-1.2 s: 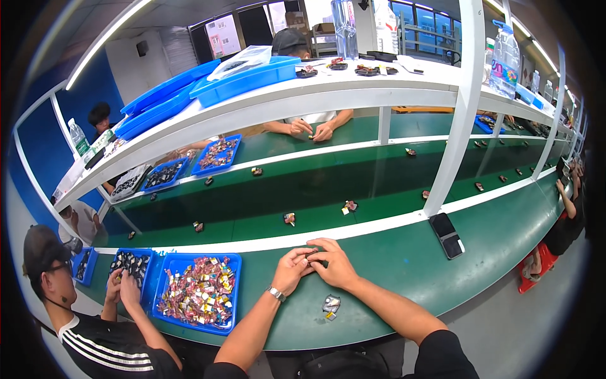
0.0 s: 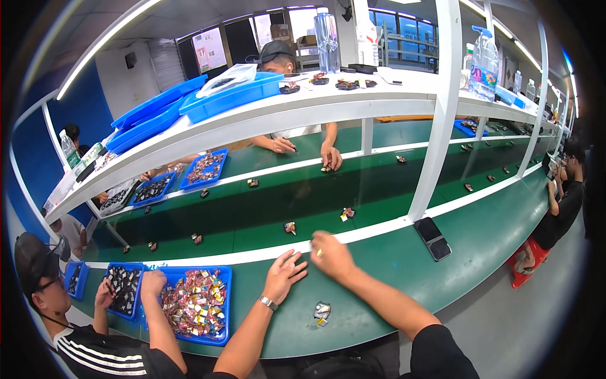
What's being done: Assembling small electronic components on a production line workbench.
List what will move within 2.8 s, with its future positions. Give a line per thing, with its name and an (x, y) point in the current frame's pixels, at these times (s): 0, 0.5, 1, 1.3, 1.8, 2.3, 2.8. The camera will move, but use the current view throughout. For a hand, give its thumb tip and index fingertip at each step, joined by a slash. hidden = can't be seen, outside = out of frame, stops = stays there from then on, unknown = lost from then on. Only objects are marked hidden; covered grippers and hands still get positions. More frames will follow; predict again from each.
small black electronic component with wires and yellow battery: (318, 252) (349, 234) (386, 211) stops
small black electronic component with wires and yellow battery: (347, 213) (354, 213) (300, 278) (300, 271) stops
left hand: (293, 264)/(295, 253) (297, 263)/(299, 254) (298, 264)/(309, 262) (296, 265)/(301, 256) stops
right hand: (316, 250)/(315, 243) (356, 219)/(360, 202) (314, 275)/(299, 256) (308, 273)/(305, 265) (306, 272)/(304, 269) stops

